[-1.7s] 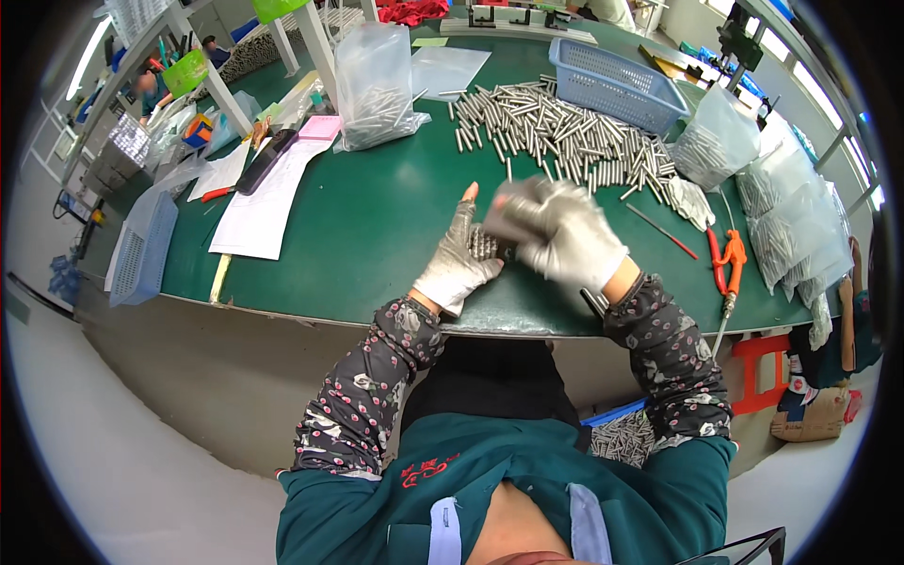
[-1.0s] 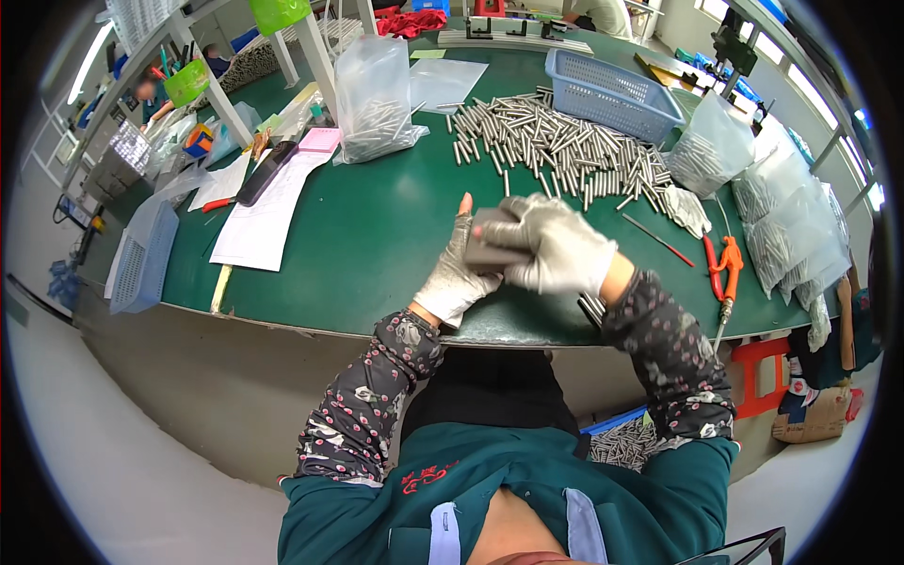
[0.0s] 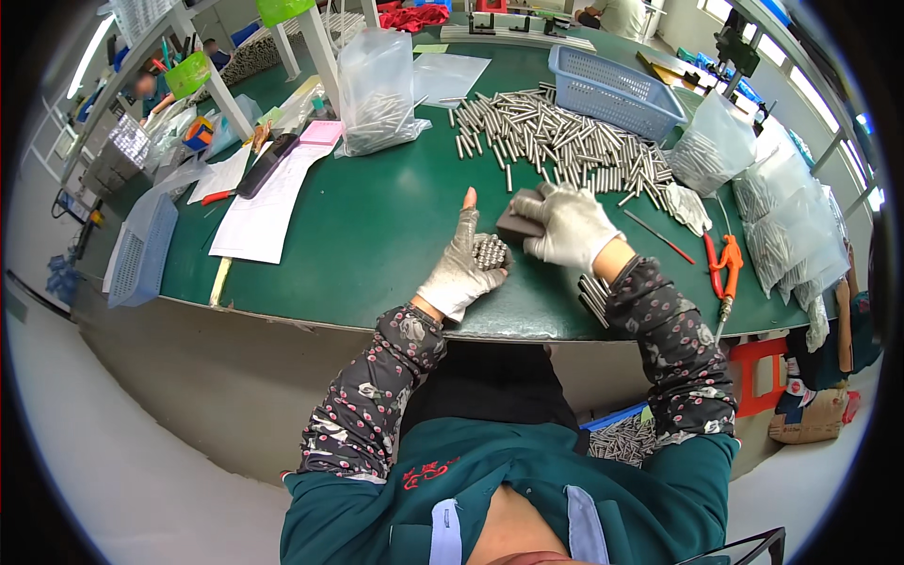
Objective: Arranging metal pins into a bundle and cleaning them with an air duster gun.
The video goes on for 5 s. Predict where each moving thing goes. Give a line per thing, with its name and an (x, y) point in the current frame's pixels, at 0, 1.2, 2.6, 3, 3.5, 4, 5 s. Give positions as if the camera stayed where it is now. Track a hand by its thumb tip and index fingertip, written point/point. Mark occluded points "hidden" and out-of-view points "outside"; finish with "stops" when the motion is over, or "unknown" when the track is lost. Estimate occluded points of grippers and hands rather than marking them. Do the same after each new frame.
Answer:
dark brown sanding block: (524, 219) (545, 225) (532, 226) (531, 217) (498, 244) (494, 252) (506, 245)
left hand: (507, 278)/(466, 192) (509, 271)/(495, 227) (496, 276)/(491, 236) (495, 270)/(489, 230) (494, 278)/(495, 237) (495, 285)/(498, 242) (494, 288)/(501, 252)
right hand: (529, 240)/(521, 204) (475, 254)/(475, 220) (528, 232)/(540, 207) (520, 246)/(529, 194) (506, 257)/(500, 202) (501, 251)/(489, 213) (517, 246)/(505, 202)

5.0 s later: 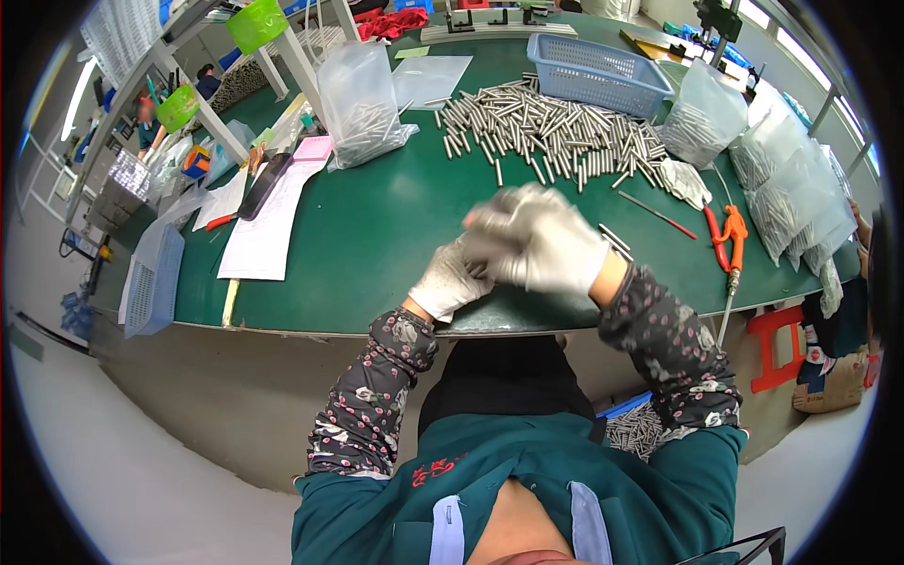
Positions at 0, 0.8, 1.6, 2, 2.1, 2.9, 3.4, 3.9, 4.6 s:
dark brown sanding block: (493, 240) (511, 226) (543, 232) (543, 232) (543, 232) (502, 228) (523, 187) (517, 184) (532, 182)
left hand: (495, 283)/(499, 247) (494, 277)/(494, 237) (492, 278)/(487, 235) (491, 268)/(481, 231) (491, 267)/(478, 238) (492, 266)/(481, 238) (495, 270)/(490, 230) (495, 275)/(491, 233) (494, 281)/(495, 237)
right hand: (510, 240)/(494, 197) (510, 241)/(508, 208) (482, 234)/(476, 235) (475, 224)/(472, 225) (499, 218)/(503, 200) (516, 255)/(496, 202) (519, 223)/(511, 176) (506, 223)/(499, 174) (512, 222)/(508, 178)

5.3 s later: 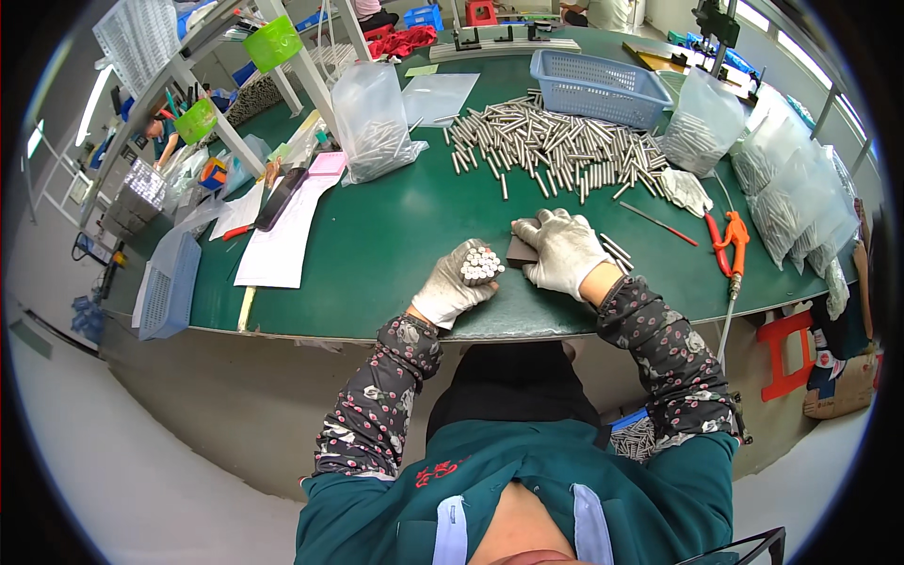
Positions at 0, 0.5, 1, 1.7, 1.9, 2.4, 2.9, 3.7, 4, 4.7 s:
bundle of metal pins: (480, 266) (480, 264) (480, 263) (490, 269) (469, 272) (466, 266) (409, 339) (387, 405) (393, 407) (395, 408)
dark brown sanding block: (527, 249) (495, 256) (529, 212) (527, 239) stops
orange air duster gun: (736, 234) (736, 234) (736, 234) (736, 234) (736, 234) (741, 229) (654, 355) (484, 402) (485, 399) (492, 394)
left hand: (497, 293)/(492, 255) (498, 290)/(495, 246) (496, 292)/(493, 249) (499, 294)/(497, 254) (483, 291)/(479, 258) (483, 288)/(477, 251) (430, 349)/(416, 321) (388, 408)/(384, 392) (393, 409)/(389, 393) (397, 411)/(391, 393)
right hand: (534, 264)/(523, 227) (502, 278)/(492, 230) (524, 246)/(521, 201) (550, 238)/(560, 190) (688, 222)/(701, 208) (737, 258)/(738, 264) (645, 398)/(607, 359) (494, 419)/(501, 402) (496, 417)/(508, 400) (499, 415)/(513, 401)

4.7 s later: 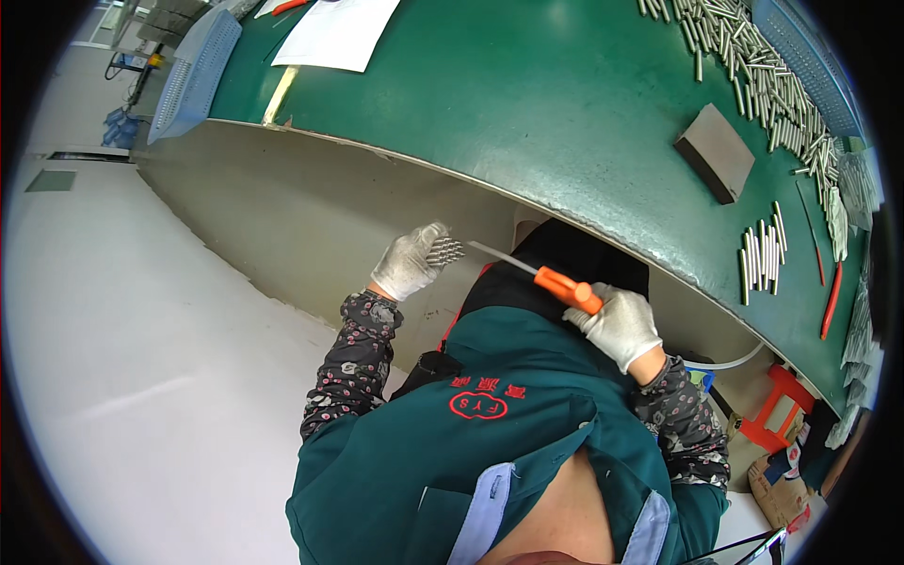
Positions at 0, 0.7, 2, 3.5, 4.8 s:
bundle of metal pins: (444, 251) (442, 254) (440, 253) (526, 192) (628, 147)
orange air duster gun: (568, 290) (556, 306) (555, 300) (843, 259) (811, 215)
left hand: (444, 256)/(444, 232) (441, 260)/(444, 235) (439, 262)/(442, 235) (552, 223)/(556, 181) (647, 192)/(644, 114)
right hand: (565, 318)/(583, 305) (561, 329)/(579, 312) (558, 328)/(574, 316) (827, 272)/(832, 262) (636, 170)/(644, 138)

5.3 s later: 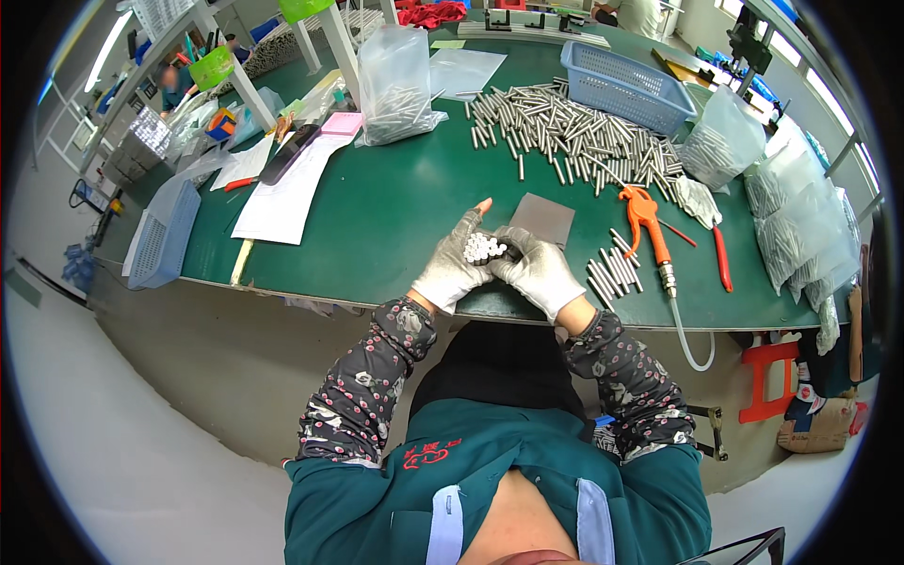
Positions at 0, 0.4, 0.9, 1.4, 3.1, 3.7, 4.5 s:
left hand: (505, 276)/(487, 201) (504, 273)/(487, 200) (501, 266)/(486, 198) (510, 267)/(488, 207) (511, 272)/(497, 218) unknown
right hand: (493, 263)/(496, 238) (494, 257)/(496, 233) (492, 252)/(500, 229) (497, 253)/(498, 230) (510, 281)/(498, 260) (510, 280)/(497, 259) (524, 263)/(523, 243)

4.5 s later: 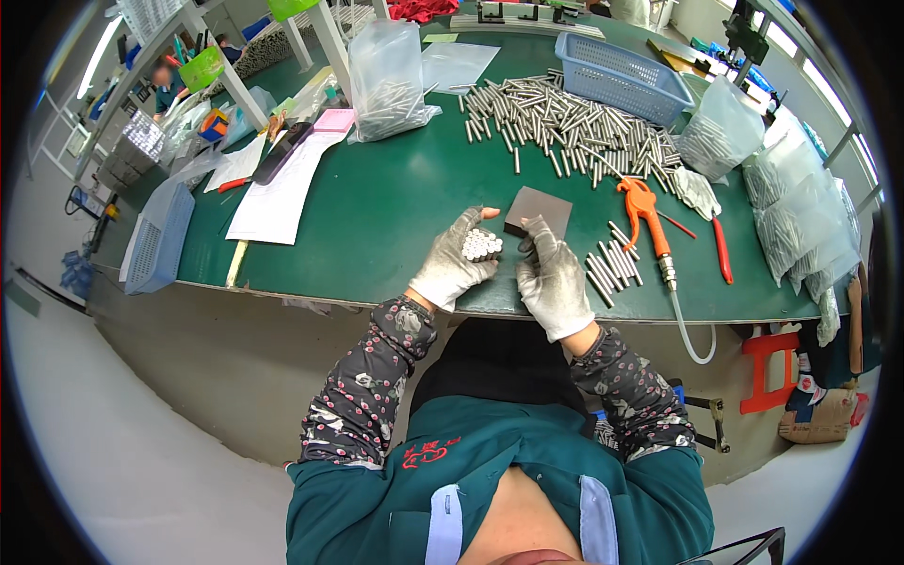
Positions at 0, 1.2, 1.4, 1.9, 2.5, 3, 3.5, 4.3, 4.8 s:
left hand: (496, 269)/(496, 215) (503, 291)/(498, 211) (506, 291)/(497, 208) (511, 292)/(501, 208) (512, 288)/(504, 206) (513, 290)/(505, 207) (505, 284)/(505, 204) (513, 286)/(502, 205) (513, 285)/(504, 205)
right hand: (523, 258)/(522, 237) (496, 274)/(495, 244) (494, 278)/(496, 246) (500, 273)/(507, 254) (498, 280)/(498, 267) (501, 280)/(498, 268) (525, 261)/(524, 246) (504, 274)/(497, 264) (505, 272)/(497, 264)

